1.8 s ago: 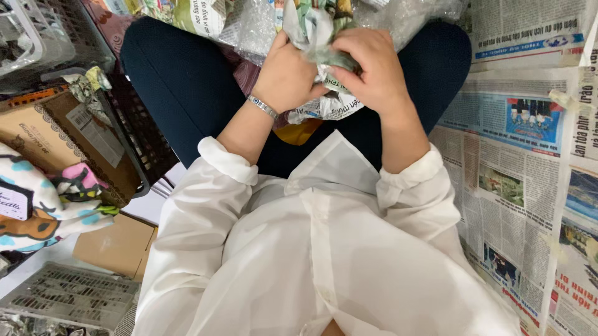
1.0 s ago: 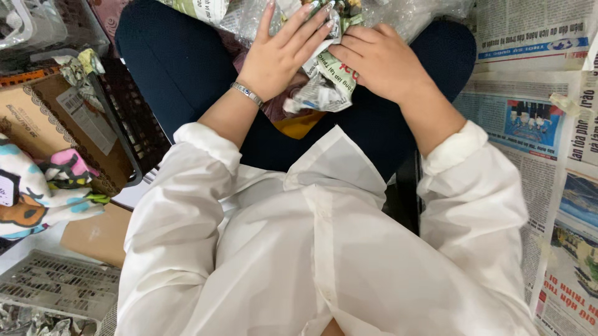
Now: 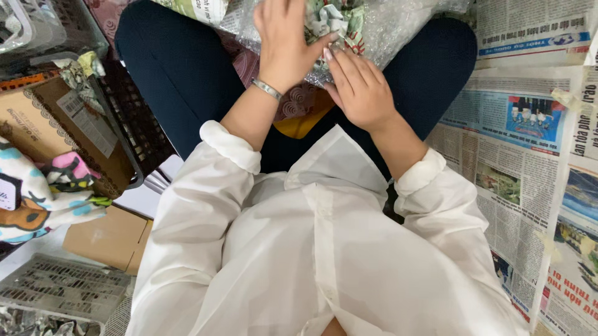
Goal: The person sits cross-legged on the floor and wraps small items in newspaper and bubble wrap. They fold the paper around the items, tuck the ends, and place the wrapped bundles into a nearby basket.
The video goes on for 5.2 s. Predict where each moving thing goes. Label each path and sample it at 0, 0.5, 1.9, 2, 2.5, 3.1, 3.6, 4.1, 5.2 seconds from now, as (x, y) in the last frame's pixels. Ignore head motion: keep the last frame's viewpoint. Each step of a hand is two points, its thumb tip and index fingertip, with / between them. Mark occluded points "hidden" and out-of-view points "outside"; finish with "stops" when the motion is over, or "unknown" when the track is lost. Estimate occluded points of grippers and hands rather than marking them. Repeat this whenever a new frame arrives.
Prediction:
colorful newspaper-wrapped bundle: (335, 28) (324, 21) (333, 21) (335, 21) (332, 30) (340, 41) (331, 35) (337, 23) (318, 41)
left hand: (331, 34)/outside (261, 16)/outside (318, 42)/(317, 21) (319, 50)/(323, 21) (326, 48)/(328, 24) (329, 58)/(346, 30) (329, 32)/(339, 9) (330, 12)/(340, 12) (274, 44)/(281, 32)
right hand: (327, 84)/(331, 56) (308, 66)/(316, 46) (312, 76)/(318, 60) (315, 76)/(317, 55) (313, 78)/(319, 62) (334, 82)/(353, 60) (311, 89)/(309, 68) (310, 86)/(307, 48) (309, 62)/(314, 17)

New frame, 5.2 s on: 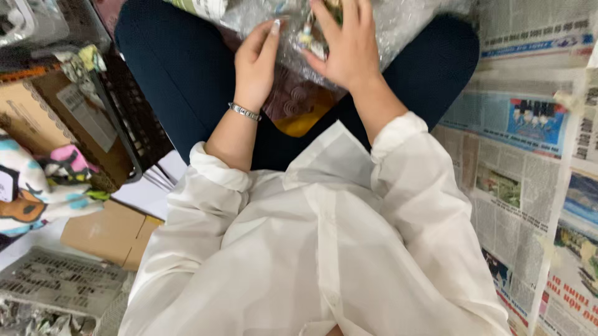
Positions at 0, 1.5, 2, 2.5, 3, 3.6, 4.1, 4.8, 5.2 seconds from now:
colorful newspaper-wrapped bundle: (320, 30) (320, 23) (361, 13) (362, 38) outside outside outside outside outside
green newspaper sheet with red lettering: (201, 7) (201, 7) (201, 7) (201, 7) (201, 7) (201, 7) outside outside outside
left hand: (275, 33)/(282, 21) (291, 56)/(293, 56) (282, 46)/(291, 65) (314, 78)/(287, 55) (266, 13)/outside outside outside outside outside
right hand: (310, 52)/(316, 5) (300, 61)/outside (352, 28)/outside (410, 10)/outside outside outside outside outside (181, 10)/outside

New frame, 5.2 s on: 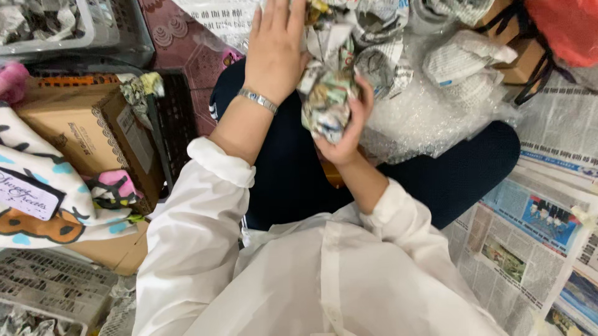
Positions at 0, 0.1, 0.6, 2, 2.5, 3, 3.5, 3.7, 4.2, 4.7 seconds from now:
colorful newspaper-wrapped bundle: (329, 101) (331, 90) (308, 40) (309, 51) (309, 51) (309, 51) (309, 51) hidden hidden hidden
green newspaper sheet with red lettering: (325, 45) (326, 37) (291, 72) (301, 82) stops
small clear glass: hidden hidden hidden hidden hidden (419, 139) (440, 137) (448, 150) (447, 143) (447, 143)
crumpled newspaper piece: hidden hidden hidden hidden (392, 142) (351, 115) (390, 135) (388, 148) (387, 178) (379, 168)
left hand: (310, 52)/outside (310, 52)/outside (285, 63)/outside unknown
right hand: (315, 129)/(355, 92) (315, 119)/(357, 81) (292, 72)/(316, 17) (363, 150)/(363, 143) (380, 151)/(404, 112) (406, 145)/(425, 125) (410, 134)/(446, 123) (421, 150)/(472, 141) (386, 185)/(397, 169) (404, 179)/(402, 161)

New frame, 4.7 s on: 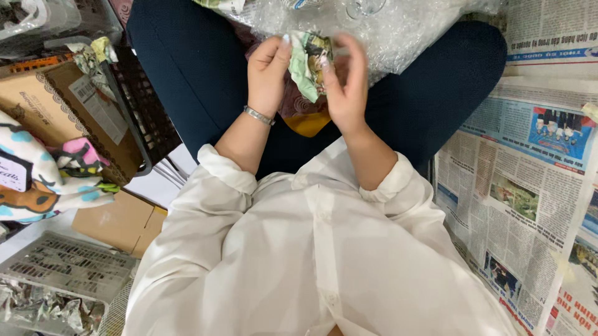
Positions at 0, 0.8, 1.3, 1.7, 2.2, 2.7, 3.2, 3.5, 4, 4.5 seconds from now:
crumpled newspaper piece: (309, 63) (317, 71) (339, 51) (354, 56) (333, 90) (398, 77) (414, 75) (342, 88) (329, 66) (325, 73)
left hand: (289, 46)/(292, 56) (307, 61)/(298, 69) (320, 76)/(311, 36) (306, 60)/(309, 37) (319, 91)/(333, 50) (322, 74)/(321, 71) (326, 121)/(327, 82) (336, 103)/(340, 69) (311, 63)/(314, 37) (304, 80)/(316, 45)
right hand: (333, 65)/(332, 50) (312, 90)/(313, 68) (370, 62)/(347, 43) (402, 59)/(389, 35) (359, 62)/(358, 57) (461, 58)/(474, 40) (464, 56)/(488, 45) (370, 68)/(367, 61) (343, 76)/(346, 59) (345, 65)/(341, 81)

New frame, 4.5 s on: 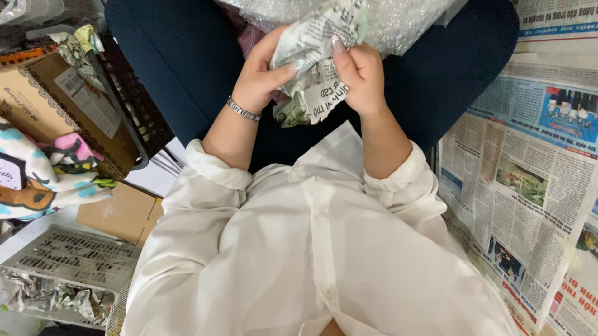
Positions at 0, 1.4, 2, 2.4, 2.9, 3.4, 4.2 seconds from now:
crumpled newspaper piece: (316, 58) (336, 53) (334, 63) (342, 62) (378, 43) (317, 42) (287, 60)
left hand: (293, 67)/(305, 26) (289, 58)/(292, 23) (306, 96)/(311, 16) (298, 90)/(300, 10) (309, 71)/(298, 60) (303, 52)/(306, 41) (256, 33)/(266, 31)
right hand: (338, 47)/(334, 65) (382, 36)/(362, 22) (359, 58)/(351, 25) (368, 46)/(351, 28) (449, 27)/outside (333, 69)/(349, 25) (399, 32)/(391, 28)

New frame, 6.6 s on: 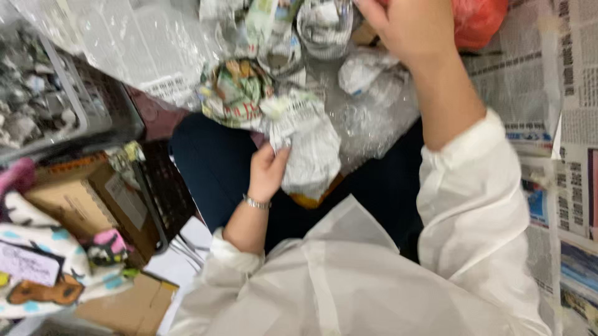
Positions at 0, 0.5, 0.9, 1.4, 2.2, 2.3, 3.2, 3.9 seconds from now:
small clear glass: (350, 122) (350, 122) (350, 122) (350, 122) (350, 122) (350, 122) (354, 129) (358, 160)
crumpled newspaper piece: (304, 142) (287, 138) (284, 140) (291, 160) (320, 195) (328, 177) (289, 134) (332, 130)
left hand: (288, 147)/(292, 139) (254, 138)/(264, 127) (251, 135)/(259, 127) (234, 138)/(239, 128) (307, 176)/(304, 170) (302, 185)/(293, 177) (292, 148)/(296, 133) (330, 136)/(329, 128)
right hand: (362, 7)/(378, 7) (311, 177)/(313, 162) (306, 190)/(302, 176) (335, 209)/(333, 201) (341, 180)/(339, 174) (361, 160)/(360, 155) (347, 144)/(360, 118) (346, 177)/(345, 161)

